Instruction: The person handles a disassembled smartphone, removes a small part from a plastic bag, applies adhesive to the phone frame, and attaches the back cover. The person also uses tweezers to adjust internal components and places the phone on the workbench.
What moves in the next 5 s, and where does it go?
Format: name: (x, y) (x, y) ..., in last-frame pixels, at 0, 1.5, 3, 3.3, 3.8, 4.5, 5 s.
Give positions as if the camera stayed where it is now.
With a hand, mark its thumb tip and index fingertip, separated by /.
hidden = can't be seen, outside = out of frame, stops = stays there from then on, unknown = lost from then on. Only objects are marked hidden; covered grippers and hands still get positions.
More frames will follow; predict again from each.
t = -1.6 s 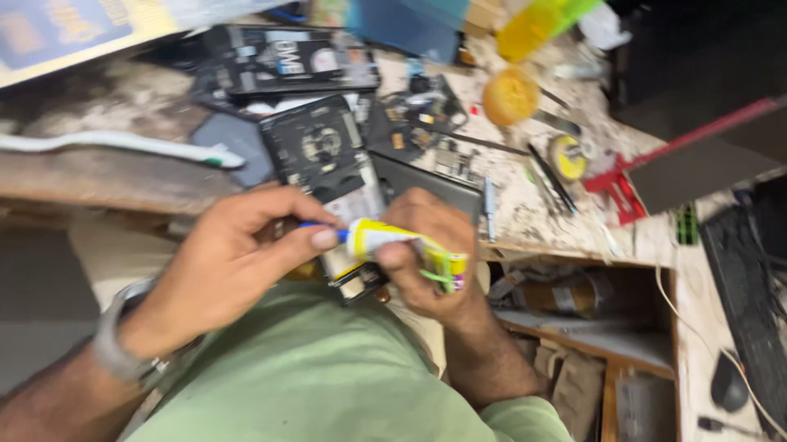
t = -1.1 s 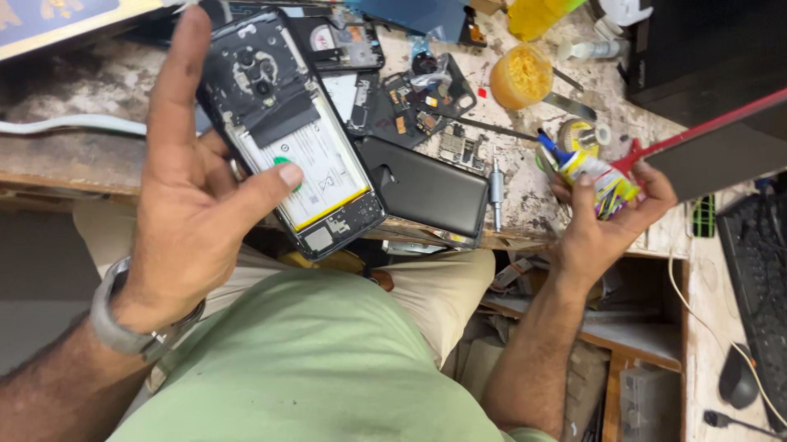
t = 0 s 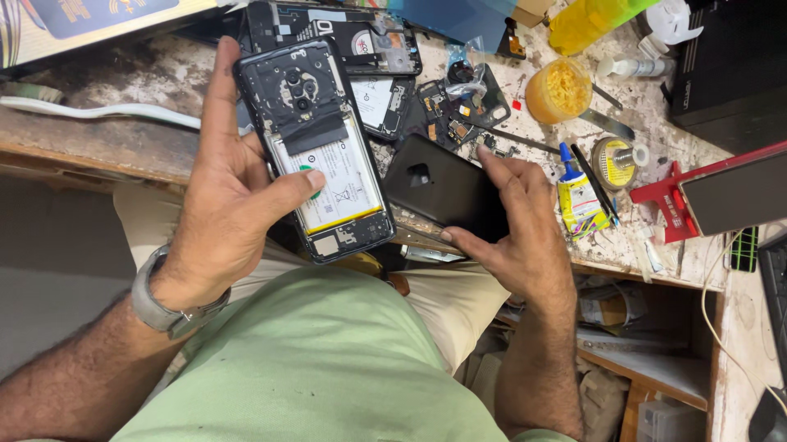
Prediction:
opened smartphone with white battery and green sticker: (315, 150) (376, 161) (365, 163) (354, 164) outside outside outside
smooth dark grey back cover: (449, 190) (508, 206) (340, 174) (412, 200) (529, 176) (590, 186) (443, 190)
left hand: (314, 182)/(229, 40) (352, 179)/(351, 104) (346, 176)/(345, 110) (339, 184)/(331, 114) outside outside (366, 158)/(351, 81)
right hand: (444, 236)/(480, 151) (582, 239)/(530, 166) (371, 218)/(391, 173) (426, 224)/(463, 169) (554, 209)/(538, 153) (610, 224)/(567, 168) (470, 208)/(445, 183)

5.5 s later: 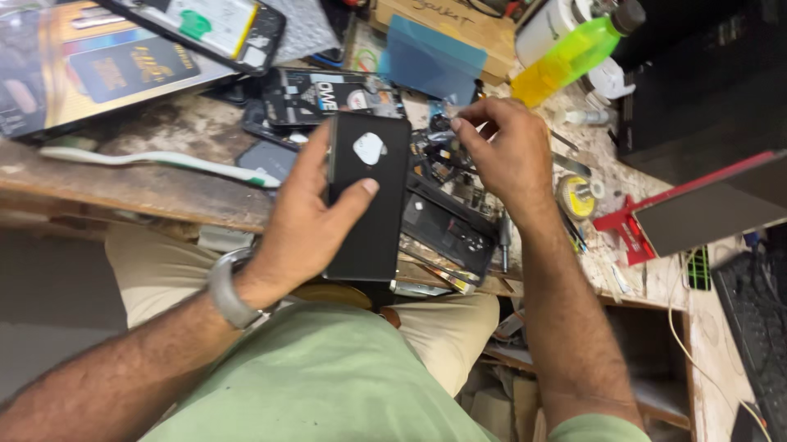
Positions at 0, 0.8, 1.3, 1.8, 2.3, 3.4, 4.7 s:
smooth dark grey back cover: (368, 196) (369, 212) (370, 206) (370, 217) (370, 217) (361, 227) (329, 210)
small metal camera lens plate: (456, 124) (463, 115) (467, 128) (445, 195) (405, 202) (395, 212) (539, 262)
left hand: (371, 186)/(349, 115) (372, 201)/(344, 107) (385, 194)/(395, 175) (387, 214)/(386, 141) (387, 211)/(382, 205) (378, 222)/(373, 215) (334, 210)/(340, 161)
right hand: (457, 124)/(468, 116) (471, 112)/(472, 106) (487, 124)/(481, 119) (463, 192)/(470, 184) (435, 200)/(445, 193) (400, 229)/(412, 201) (535, 269)/(559, 270)

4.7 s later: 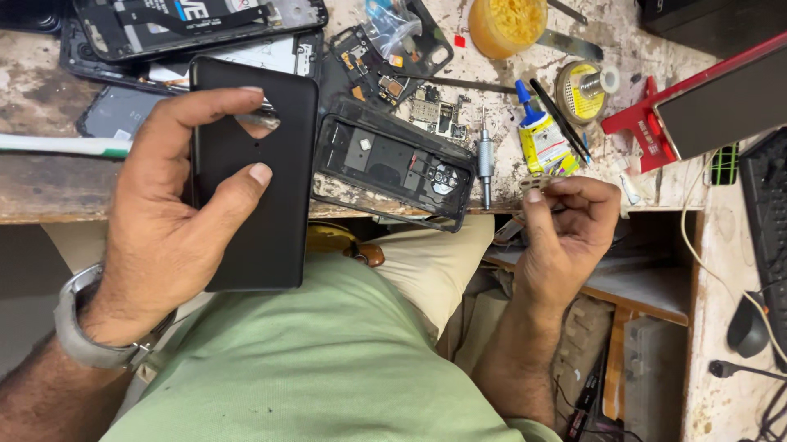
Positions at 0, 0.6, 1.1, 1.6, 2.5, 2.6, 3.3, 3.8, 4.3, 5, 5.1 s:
smooth dark grey back cover: (252, 174) (296, 176) (284, 179) (255, 175) (202, 149) (173, 125) (200, 10) (181, 16) stops
small metal camera lens plate: (536, 184) (494, 179) hidden hidden hidden hidden hidden hidden hidden hidden hidden
thin black phone frame: (391, 172) (391, 172) (391, 172) (391, 172) (391, 172) (394, 176) (450, 147) (486, 92) (478, 95) (494, 105) (494, 105)
black carbon-textured back cover: (393, 163) (393, 163) (393, 163) (393, 163) (393, 163) (393, 163) (393, 163) (393, 163) (393, 163) (459, 87) (475, 67)
small black camera lens cover: (443, 178) (443, 178) (443, 178) (443, 178) (443, 178) (443, 178) (443, 178) (443, 178) (443, 178) (482, 160) (489, 150)
left hand: (262, 171)/(251, 103) (291, 170)/(270, 83) (287, 170)/(265, 85) (271, 161)/(226, 48) (242, 143)/outside (218, 121)/outside (196, 16)/outside (330, 142)/(329, 127) (342, 164)/(334, 147) (275, 169)/(279, 128) (314, 170)/(303, 100)
right hand: (532, 193)/(559, 193) (495, 189)/(506, 174) (427, 180)/(440, 161) (508, 131)/(524, 127) (451, 215)/(457, 192) (453, 211)/(458, 192) (498, 178)/(515, 171) (511, 153)/(529, 144) (473, 176)/(491, 156) (506, 160)/(512, 150) (519, 147)/(519, 140)

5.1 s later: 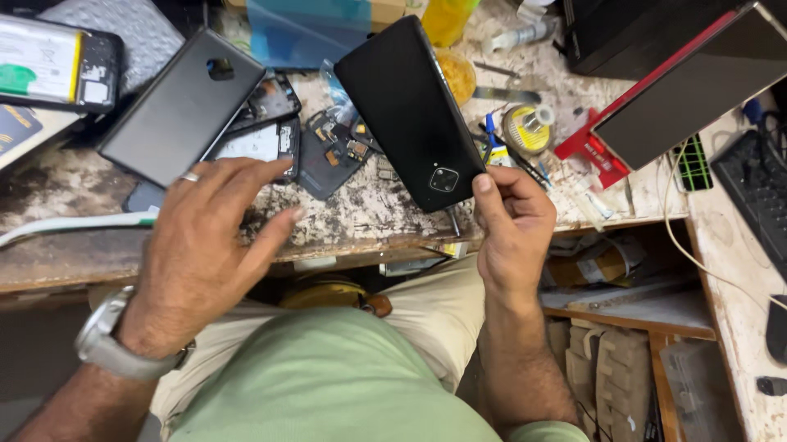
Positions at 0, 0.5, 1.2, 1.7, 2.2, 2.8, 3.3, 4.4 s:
black carbon-textured back cover: (411, 115) (359, 120) (349, 131) (338, 130) (336, 137) (316, 211) (321, 272) (306, 276)
small black camera lens cover: (443, 179) (398, 190) (389, 196) (383, 194) (378, 197) (385, 212) (382, 230) hidden
left hand: (299, 216)/(285, 163) (375, 182)/(379, 158) (367, 190)/(370, 169) (358, 186)/(357, 167) (357, 192)/(356, 173) (336, 226)/(336, 212) (356, 292)/(347, 252) (334, 280)/(337, 256)
right hand: (481, 177)/(481, 171) (410, 197)/(412, 181) (391, 192)/(397, 175) (386, 189)/(391, 172) (382, 190)/(402, 173) (424, 219)/(417, 215) (398, 233)/(394, 206) (427, 219)/(411, 204)

